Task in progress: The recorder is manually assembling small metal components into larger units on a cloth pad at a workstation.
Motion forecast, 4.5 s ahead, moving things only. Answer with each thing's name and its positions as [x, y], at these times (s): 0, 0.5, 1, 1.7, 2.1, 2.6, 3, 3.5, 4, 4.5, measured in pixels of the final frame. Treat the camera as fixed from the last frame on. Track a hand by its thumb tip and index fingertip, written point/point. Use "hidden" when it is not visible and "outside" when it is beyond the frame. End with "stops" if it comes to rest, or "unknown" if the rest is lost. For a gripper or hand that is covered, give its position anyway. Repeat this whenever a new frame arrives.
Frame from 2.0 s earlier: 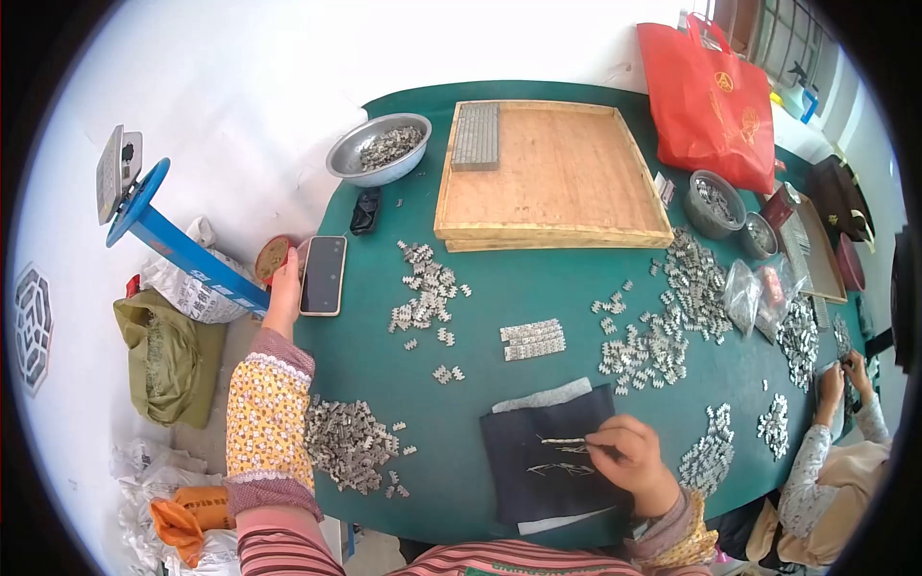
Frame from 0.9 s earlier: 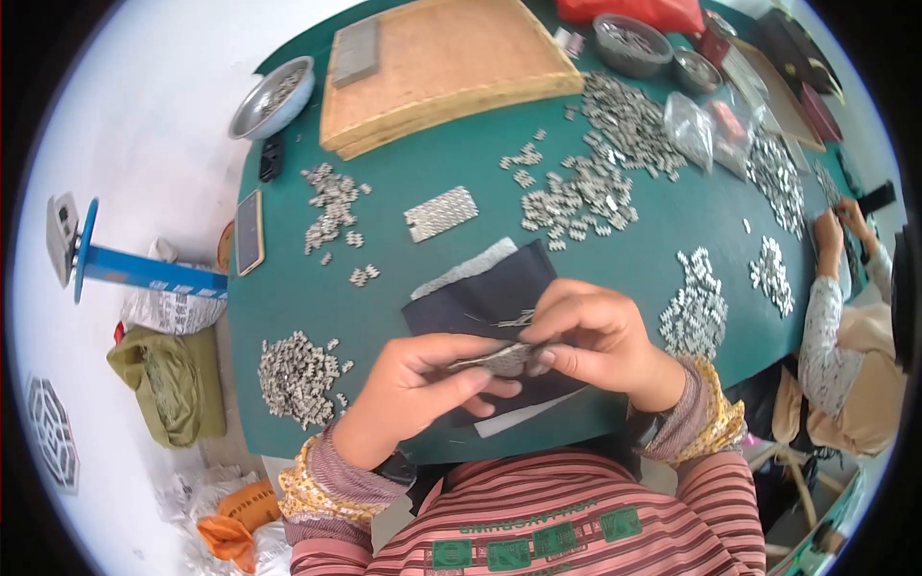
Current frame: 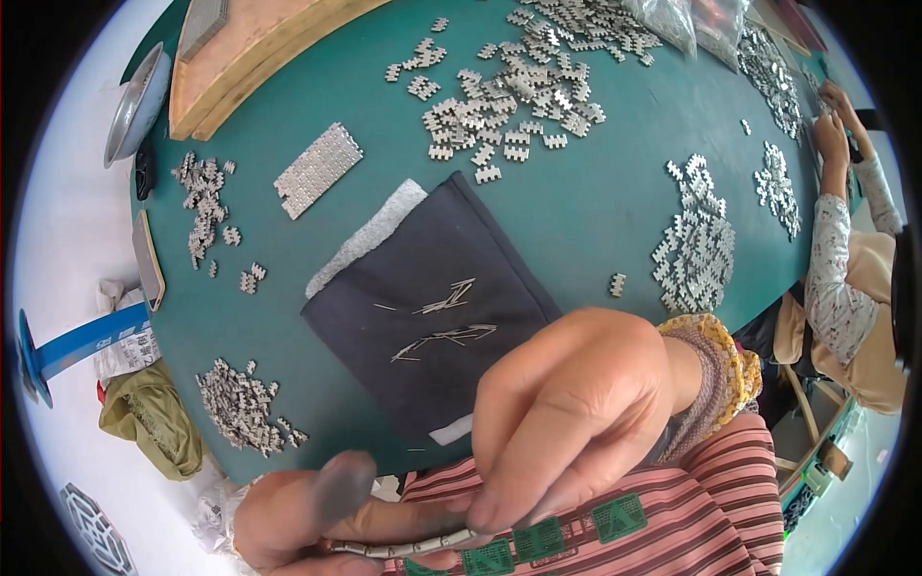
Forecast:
silver metal watch band strip: [403, 547] [441, 572] [337, 352] [347, 369] [357, 396] [343, 408] [364, 486] [351, 481] [342, 381] [379, 349]
small toothed metal link: hidden hidden hidden [455, 418] outside [417, 495] [404, 491] [392, 486] hidden hidden
left hand: [355, 565]/[275, 388] outside/[354, 527] [372, 360]/[346, 327] [379, 361]/[370, 346] [389, 391]/[381, 375] [374, 409]/[366, 383] [400, 502]/[398, 468] [413, 500]/[399, 471] [372, 381]/[369, 367] [410, 347]/[408, 338]
right hand: [535, 520]/[492, 519] [632, 193]/[613, 156] [507, 194]/[487, 182] [485, 415]/[438, 371] outside/[425, 573] [479, 503]/[441, 503] [515, 561]/[486, 556] [471, 494]/[461, 502] [458, 350]/[443, 327] [468, 314]/[463, 303]

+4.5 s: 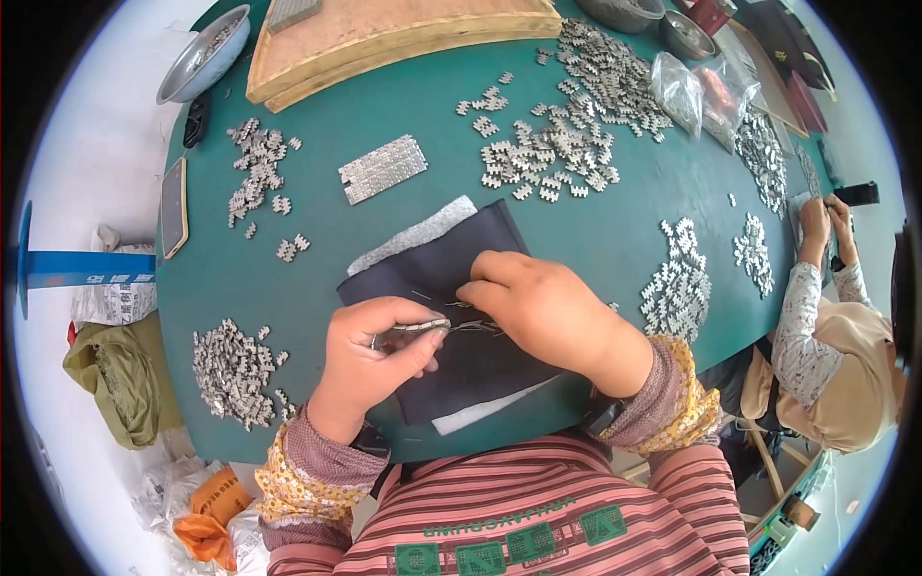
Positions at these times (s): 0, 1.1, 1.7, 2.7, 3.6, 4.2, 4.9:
silver metal watch band strip: [411, 330] [414, 341] [502, 489] [493, 506] [441, 446] [440, 499] [530, 535]
left hand: [439, 333]/[438, 325] [441, 346]/[439, 339] [466, 468]/[408, 436] [492, 512]/[481, 484] [473, 449]/[463, 433] [441, 513]/[470, 506] [470, 563]/[515, 512]
right hand: [489, 316]/[487, 306] [487, 316]/[471, 303] [559, 482]/[561, 474] [557, 486]/[542, 475] [512, 431]/[498, 416] [535, 474]/[511, 470] [533, 405]/[506, 377]

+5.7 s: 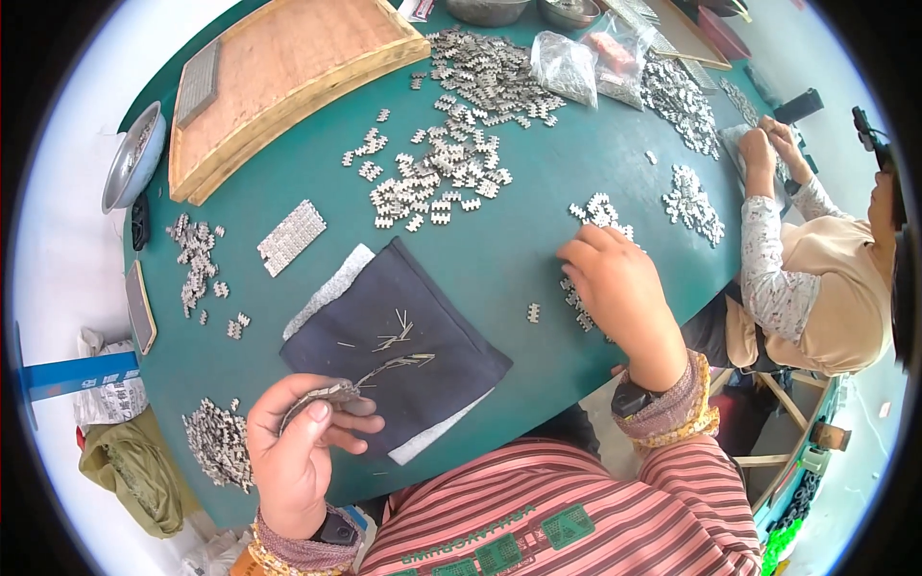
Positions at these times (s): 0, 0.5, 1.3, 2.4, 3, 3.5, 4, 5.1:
silver metal watch band strip: [320, 397] [330, 396] [308, 413] [344, 473] [324, 370] [330, 364] [335, 367] [343, 374]
small toothed metal link: [533, 312] [511, 358] [391, 559] [357, 458] hidden hidden hidden hidden
left hand: [317, 400]/[334, 382] [333, 399]/[347, 382] [329, 409]/[328, 393] [375, 473]/[351, 446] [344, 366]/[338, 359] [354, 361]/[351, 353] [358, 366]/[354, 356] [373, 375]/[367, 365]
right hand: [579, 270]/[573, 257] [556, 331]/[536, 322] [446, 567]/[386, 544] [408, 457]/[370, 450] [414, 356]/[404, 350] [402, 347]/[389, 341] [399, 348]/[380, 341] [386, 368]/[365, 359]

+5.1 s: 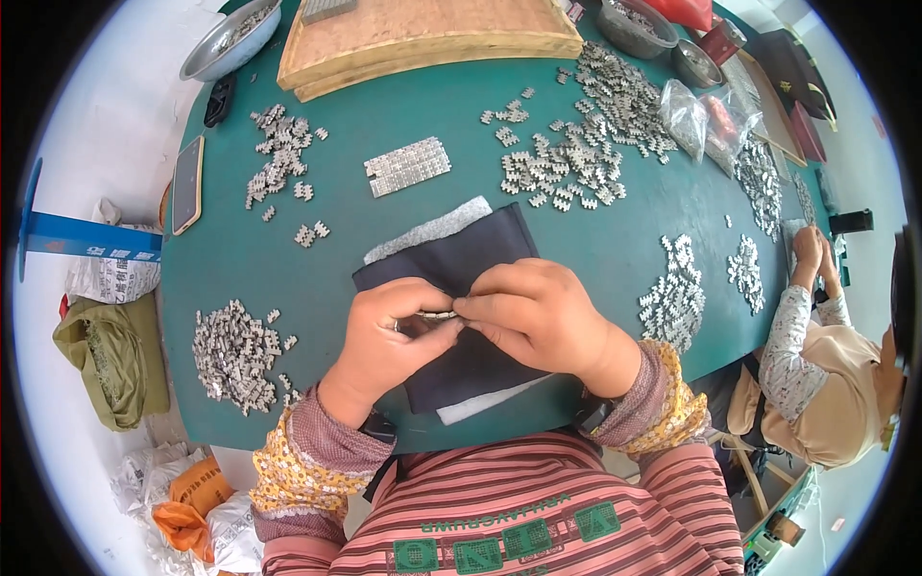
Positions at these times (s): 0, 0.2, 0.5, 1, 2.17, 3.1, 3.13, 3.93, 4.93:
silver metal watch band strip: [429, 315] [425, 308] [430, 313] [431, 378] [405, 237] [410, 181] stops
left hand: [456, 326]/[456, 314] [455, 316]/[455, 307] [458, 321]/[457, 314] [455, 394]/[454, 381] [388, 252]/[388, 248] [407, 225]/[387, 199] [421, 274]/[401, 235] [518, 387]/[488, 264] [517, 391]/[503, 290]
right hand: [479, 322]/[467, 306] [478, 321]/[460, 301] [485, 320]/[467, 302] [502, 390]/[474, 360] [460, 229]/[461, 216] [438, 171]/[440, 160] [438, 175]/[430, 176] [465, 262]/[461, 222] [465, 283]/[452, 255]

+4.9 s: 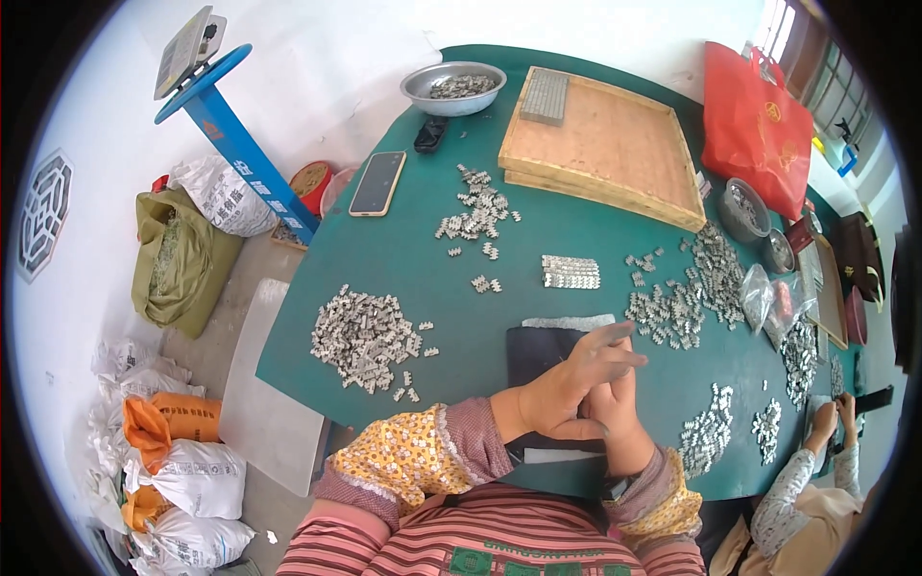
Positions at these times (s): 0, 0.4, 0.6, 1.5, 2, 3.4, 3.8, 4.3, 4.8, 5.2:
small toothed metal link: [496, 285] [496, 285] [496, 285] [496, 285] [496, 285] [496, 285] [496, 283] [531, 325] [585, 409] [630, 562]
small metal end link: hidden hidden hidden hidden hidden hidden hidden hidden [480, 323] [514, 371]
left hand: [608, 437]/[636, 363] [608, 436]/[634, 360] [608, 437]/[638, 361] [607, 439]/[635, 363] [607, 438]/[634, 363] [427, 346]/[427, 330] [424, 344]/[427, 332] [432, 334]/[429, 323] [480, 335]/[478, 327] [507, 382]/[510, 359]
right hand: [590, 363]/[587, 343] [587, 364]/[582, 348] [592, 364]/[583, 348] [592, 364]/[581, 348] [592, 364]/[582, 348] [522, 293]/[517, 278] [506, 290]/[499, 278] [534, 335]/[530, 324] [584, 415]/[585, 392] [623, 568]/[630, 537]

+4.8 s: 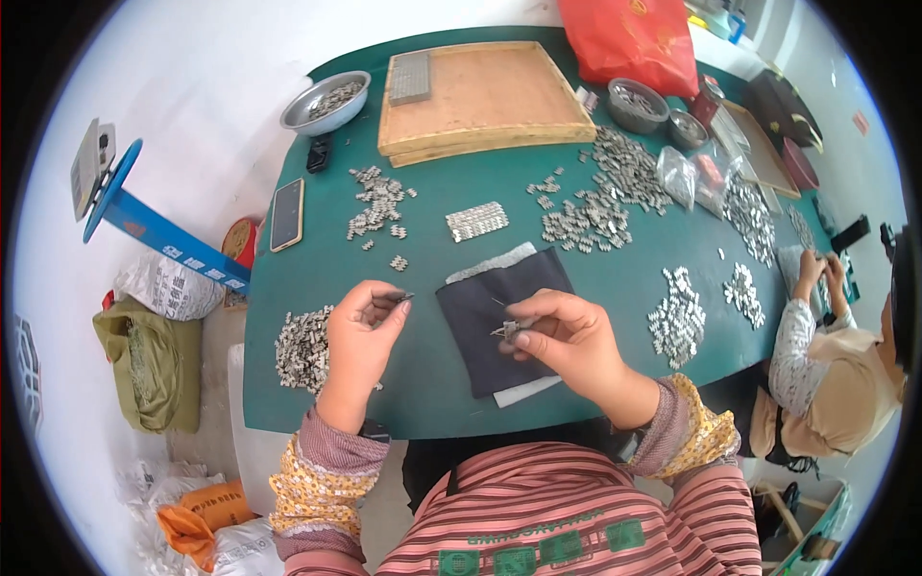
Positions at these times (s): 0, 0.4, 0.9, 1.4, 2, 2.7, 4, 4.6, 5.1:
small toothed metal link: [510, 330] [592, 458] [558, 330] [538, 271] [534, 299] [536, 330] [515, 296] [522, 292] [522, 290]
small metal end link: [402, 297] [440, 323] [462, 299] [499, 274] [516, 310] [515, 340] [505, 304] [509, 298] [509, 297]
left hand: [407, 307]/[402, 301] [437, 335]/[432, 314] [450, 305]/[452, 286] [499, 279]/[500, 265] [519, 319]/[513, 309] [521, 352]/[510, 334] [507, 311]/[511, 299] [511, 304]/[510, 296] [504, 308]/[508, 303]
right hand: [520, 338]/[509, 316] [596, 470]/[576, 430] [548, 346]/[546, 326] [536, 295]/[537, 268] [540, 326]/[545, 297] [555, 335]/[554, 304] [537, 298]/[532, 283] [531, 308]/[530, 294] [527, 309]/[529, 296]

